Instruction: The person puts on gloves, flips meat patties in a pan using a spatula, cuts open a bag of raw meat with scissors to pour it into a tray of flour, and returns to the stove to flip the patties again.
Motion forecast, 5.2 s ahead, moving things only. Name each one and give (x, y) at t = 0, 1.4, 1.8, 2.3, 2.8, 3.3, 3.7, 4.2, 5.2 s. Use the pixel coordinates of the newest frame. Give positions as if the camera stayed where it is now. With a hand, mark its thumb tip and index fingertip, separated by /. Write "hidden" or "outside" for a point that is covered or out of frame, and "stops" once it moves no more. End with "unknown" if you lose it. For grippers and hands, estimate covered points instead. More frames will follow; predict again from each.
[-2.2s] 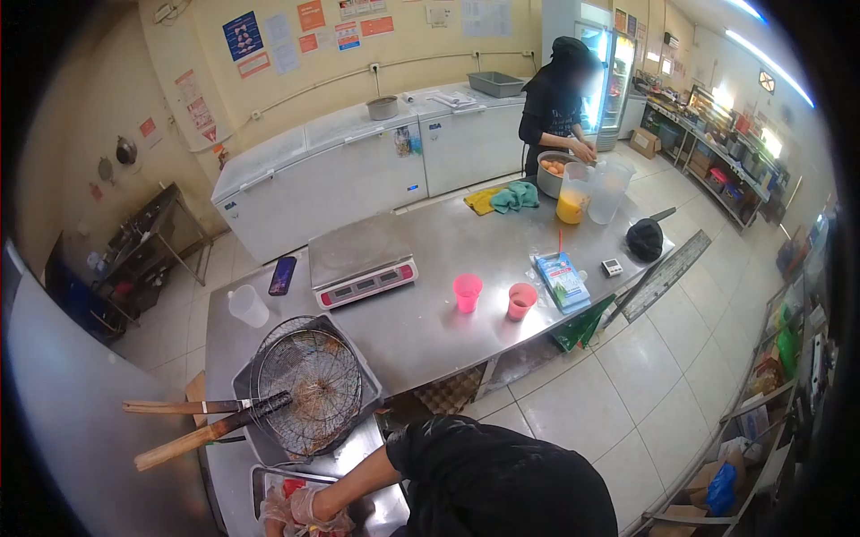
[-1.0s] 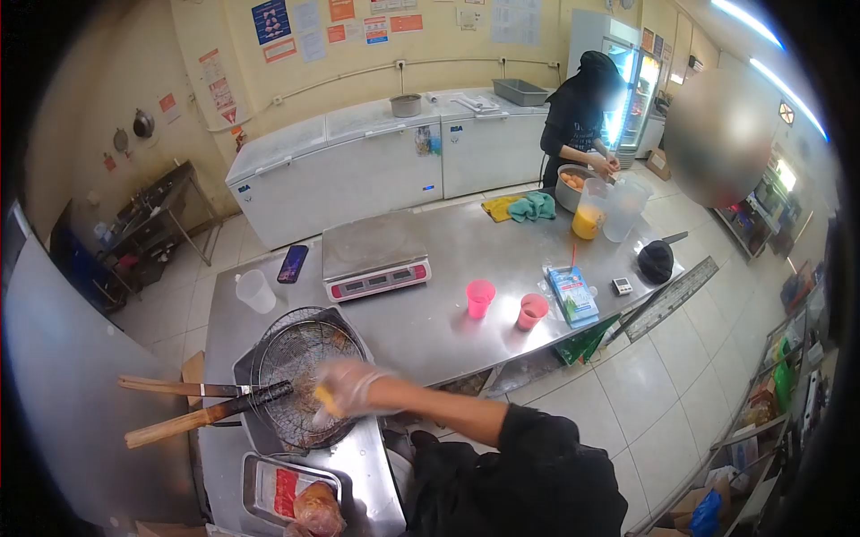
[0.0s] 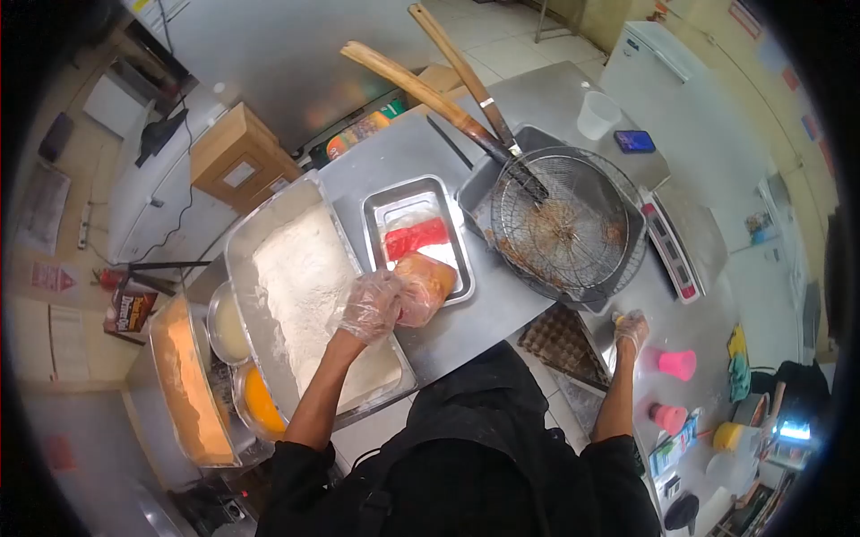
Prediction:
clear and red plastic meat bag: (419, 266) (418, 247) (420, 244) (417, 223) (361, 251) (357, 270) (344, 272) (356, 268) (415, 211)
raw meat pieces: (422, 286) (425, 265) (419, 248) (407, 226) (336, 263) (321, 309) (324, 308) (335, 296) (330, 302)
left hand: (400, 296)/(400, 289) (425, 268)/(421, 256) (393, 256)/(365, 244) (407, 260)/(382, 231) (345, 291)/(359, 264) (341, 301)/(347, 273) (368, 293)/(354, 279) (365, 286)/(369, 289) (365, 298)/(353, 291)
right hand: (619, 314)/(628, 318) (417, 290)/(425, 242) (417, 258)/(416, 238) (417, 246)/(413, 229) (315, 312)/(313, 278) (302, 304)/(305, 276) (304, 324)/(285, 283) (333, 298)/(322, 290) (409, 247)/(407, 236)

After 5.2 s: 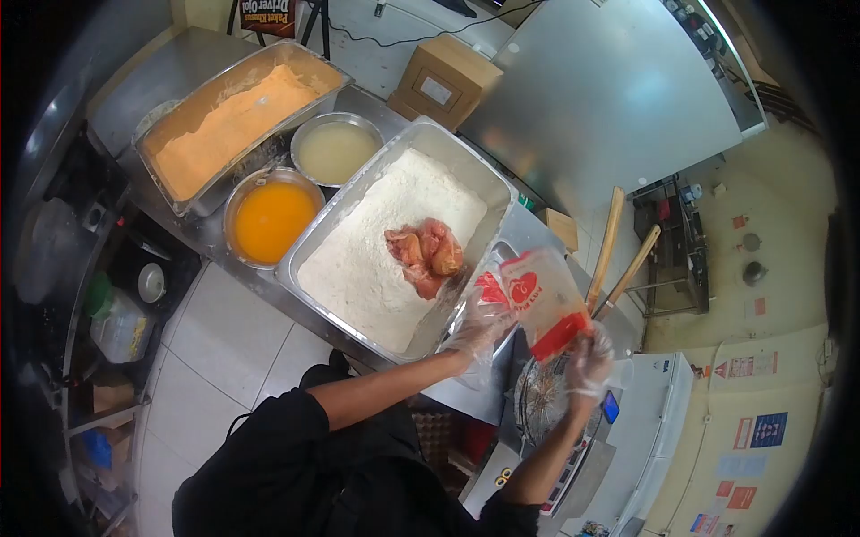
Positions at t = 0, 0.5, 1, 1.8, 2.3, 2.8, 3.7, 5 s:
clear and red plastic meat bag: (540, 301) (492, 305) (492, 305) hidden hidden hidden hidden hidden
left hand: (512, 311)/(481, 287) (456, 403)/(451, 373) outside (289, 529)/(297, 529) outside outside outside unknown
right hand: (580, 333)/(580, 326) (474, 402)/(483, 393) (393, 535)/(396, 533) (135, 467)/(126, 454) unknown

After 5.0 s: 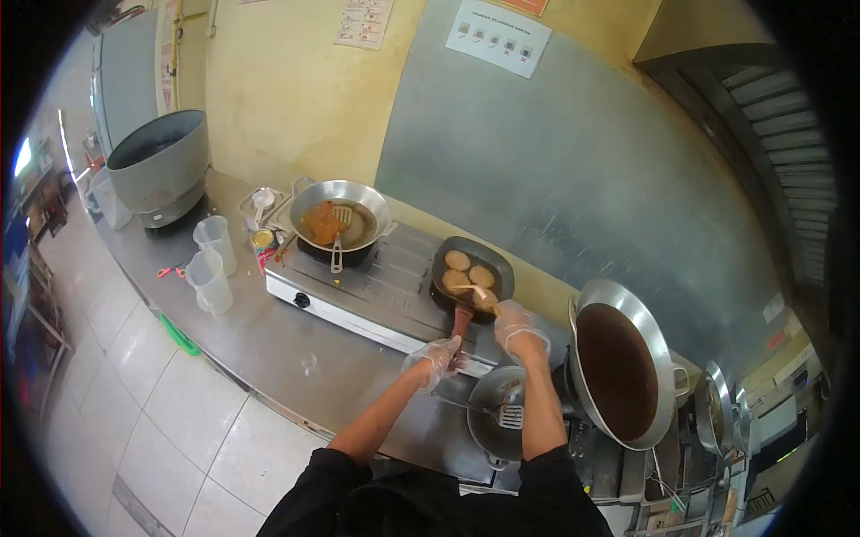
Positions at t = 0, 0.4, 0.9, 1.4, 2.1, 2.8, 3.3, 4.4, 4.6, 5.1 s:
pink spatula with wooden handle: (481, 293) (473, 286) (476, 289) (478, 271) (480, 265) (472, 279) (472, 280) (470, 275) (473, 283) (479, 287)
round meat patty: (457, 260) (457, 260) (457, 260) (457, 260) (457, 260) (458, 270) (453, 278) (455, 271) (454, 274) (462, 268)
left hand: (459, 338)/(461, 349) (468, 347)/(468, 356) stops
right hand: (504, 319)/(504, 312) (496, 309)/(495, 305) (499, 303)/(501, 305) (494, 292)/(497, 293) (500, 289)/(501, 287) (490, 300)/(495, 295) (487, 305)/(493, 302) (485, 301)/(490, 299) (487, 303)/(490, 302) (494, 305)/(498, 304)

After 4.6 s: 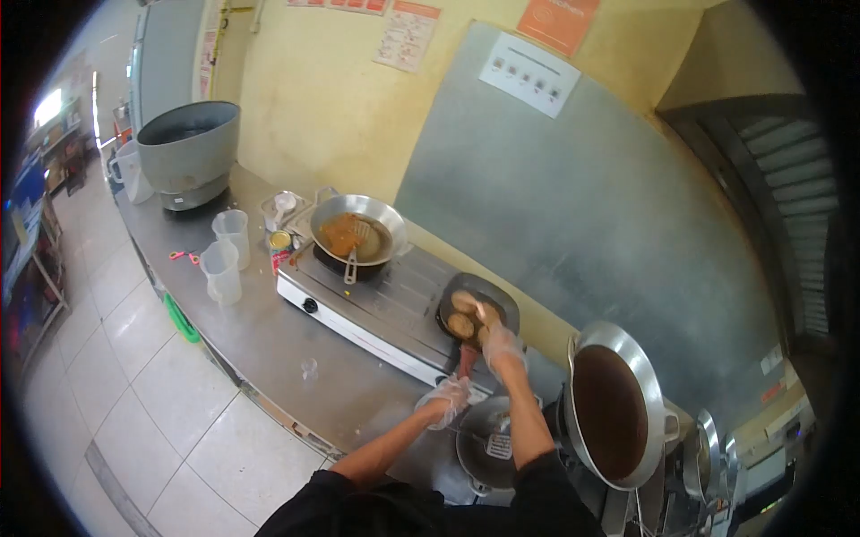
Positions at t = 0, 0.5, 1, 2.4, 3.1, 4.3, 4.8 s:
pink spatula with wooden handle: (480, 310) (484, 315) (491, 331) (484, 341) (480, 309) (520, 340) (508, 326)
left hand: (470, 378)/(466, 390) (467, 375)/(468, 387) (465, 378)/(465, 388) (465, 382)/(467, 387) (463, 382)/(464, 390) (462, 400)/(460, 398) (457, 401)/(452, 398)
right hand: (491, 331)/(494, 331) (497, 334)/(502, 334) (514, 350)/(516, 348) (519, 351)/(523, 352) (515, 304)/(514, 307) (534, 364)/(536, 364) (529, 344)/(529, 337)

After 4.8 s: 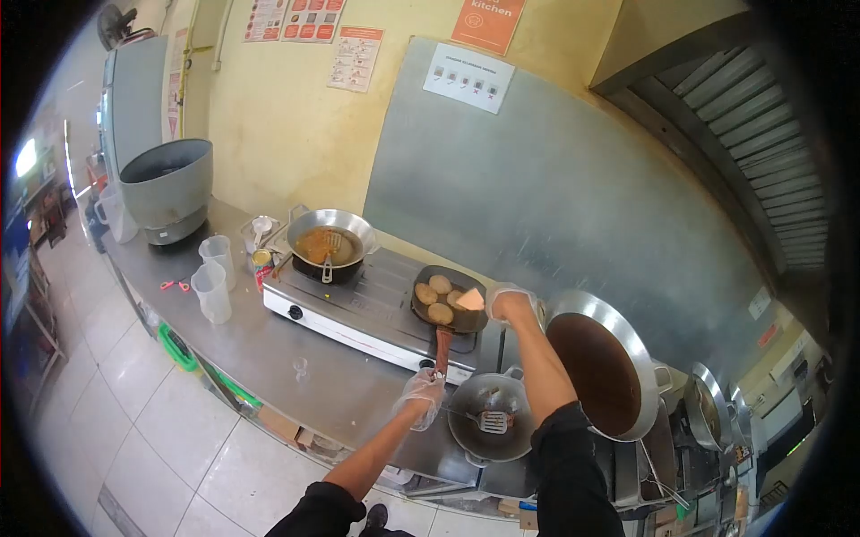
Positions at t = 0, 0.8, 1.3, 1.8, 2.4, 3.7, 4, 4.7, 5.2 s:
pink spatula with wooden handle: (474, 301) (461, 303) (464, 313) (464, 313) (450, 299) (455, 299) (448, 304) (444, 310) (453, 280)
round meat patty: (426, 293) (426, 293) (426, 293) (426, 293) (426, 293) (426, 293) (426, 293) (423, 283) (423, 272)
left hand: (440, 378)/(436, 376) (440, 392)/(431, 387) (427, 493)/(429, 493) (407, 443)/(409, 442) (444, 360)/(448, 367) stops
right hand: (494, 310)/(494, 304) (478, 338)/(477, 337) (500, 535)/(501, 526) outside (473, 333)/(475, 328) (489, 275)/(491, 279) (485, 283)/(484, 286) (463, 322)/(468, 329) (470, 306)/(475, 309)

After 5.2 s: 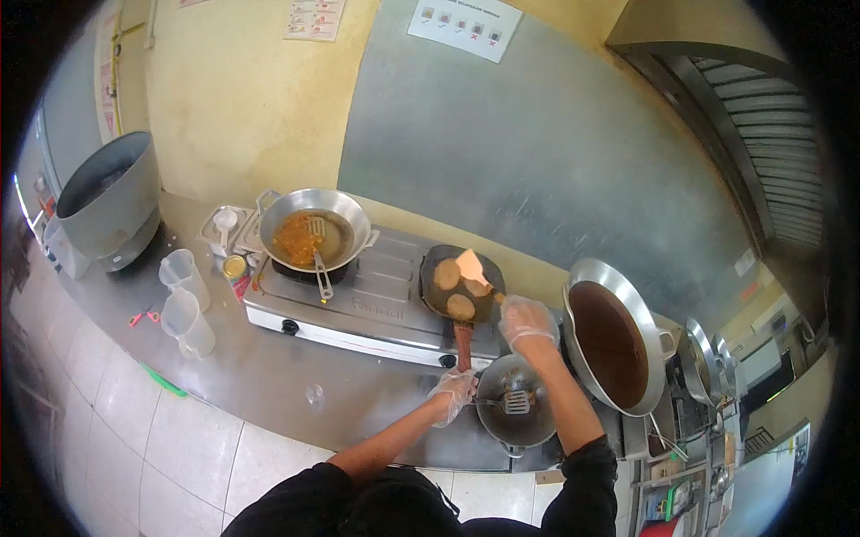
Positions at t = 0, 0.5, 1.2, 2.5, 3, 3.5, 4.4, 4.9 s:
pink spatula with wooden handle: (476, 273) (448, 279) (463, 293) (469, 265) (501, 315) (496, 289) (487, 268) (490, 241)
round meat patty: (447, 274) (433, 285) stops
round meat patty: (477, 286) (477, 286) (477, 286) (477, 286) (477, 286) (481, 272) (475, 257) (481, 259)
left hand: (473, 370)/(474, 372) (474, 372)/(474, 374) (475, 376)/(475, 374) (474, 377)/(473, 374) (473, 375)/(473, 373) (467, 377)/(469, 378) (446, 366)/(439, 370) (447, 366)/(440, 370)
right hand: (509, 313)/(512, 313) (498, 318)/(499, 315) (503, 298)/(509, 301) (495, 281)/(500, 281) (542, 304)/(545, 306) (532, 300)/(533, 303) (520, 286)/(519, 288) (524, 276)/(523, 263)

